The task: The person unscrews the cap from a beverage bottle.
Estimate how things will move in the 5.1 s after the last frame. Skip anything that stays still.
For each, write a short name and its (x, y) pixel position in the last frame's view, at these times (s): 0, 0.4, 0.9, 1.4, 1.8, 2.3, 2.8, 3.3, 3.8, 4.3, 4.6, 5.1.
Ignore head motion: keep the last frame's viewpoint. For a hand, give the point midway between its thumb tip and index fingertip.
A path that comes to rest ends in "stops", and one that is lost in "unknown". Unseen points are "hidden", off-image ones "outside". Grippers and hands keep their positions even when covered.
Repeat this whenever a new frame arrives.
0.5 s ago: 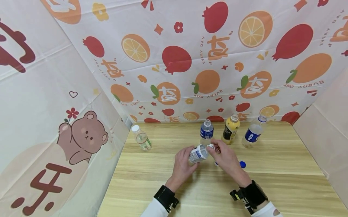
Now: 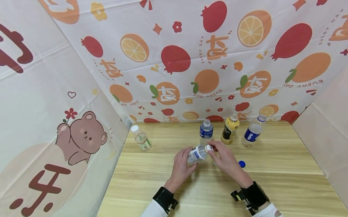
clear water bottle with white and blue label: (197, 155) (196, 156) (197, 156) (196, 156) (193, 154) (190, 152) (188, 152) (187, 153) (186, 154) (185, 152) (185, 150) (182, 140)
small white bottle cap: (209, 148) (207, 150) (209, 150) (208, 149) (209, 149) (209, 153) (207, 155) (205, 158) (204, 161) stops
left hand: (193, 159) (193, 160) (194, 160) (193, 160) (189, 158) (187, 156) (185, 156) (185, 157) (184, 157) (183, 156) (183, 154) (182, 143)
right hand: (208, 149) (207, 151) (207, 151) (208, 150) (209, 150) (207, 156) (205, 159) (204, 161) (203, 164) (202, 164) (202, 163) (212, 157)

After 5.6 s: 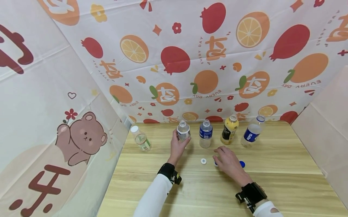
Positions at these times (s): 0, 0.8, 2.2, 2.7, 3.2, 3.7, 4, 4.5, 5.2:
clear bottle with green and white label: (142, 140) (142, 140) (141, 139) (141, 138) (159, 139) (182, 145) (188, 146) (192, 148) (194, 151)
wide white bottle cap: (134, 129) (134, 129) (134, 129) (136, 128) (159, 128) (188, 137) (197, 139) (203, 140) (205, 142)
left hand: (184, 134) (182, 135) (134, 136) (138, 137) (157, 138) (182, 145) (190, 147) (195, 148) (196, 152)
right hand: (214, 157) (214, 152) (217, 130) (216, 132) (213, 135) (208, 136) (204, 137) (202, 139) (202, 144)

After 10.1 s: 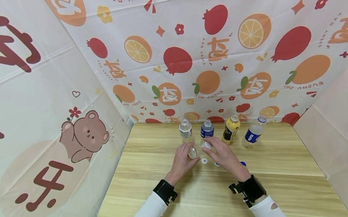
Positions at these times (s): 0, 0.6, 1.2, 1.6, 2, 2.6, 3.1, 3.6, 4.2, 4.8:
clear bottle with green and white label: (194, 151) (194, 151) (192, 151) (186, 150) (182, 148) (178, 149) (178, 149) (178, 150) (177, 149) (169, 140)
wide white bottle cap: (207, 145) (208, 145) (207, 144) (209, 145) (205, 151) (197, 154) (194, 157) (192, 160) stops
left hand: (196, 153) (196, 153) (194, 153) (188, 151) (183, 149) (179, 150) (179, 150) (178, 150) (177, 150) (169, 139)
right hand: (203, 146) (205, 144) (205, 145) (206, 147) (201, 153) (193, 156) (191, 160) (190, 163) (190, 163) (200, 157)

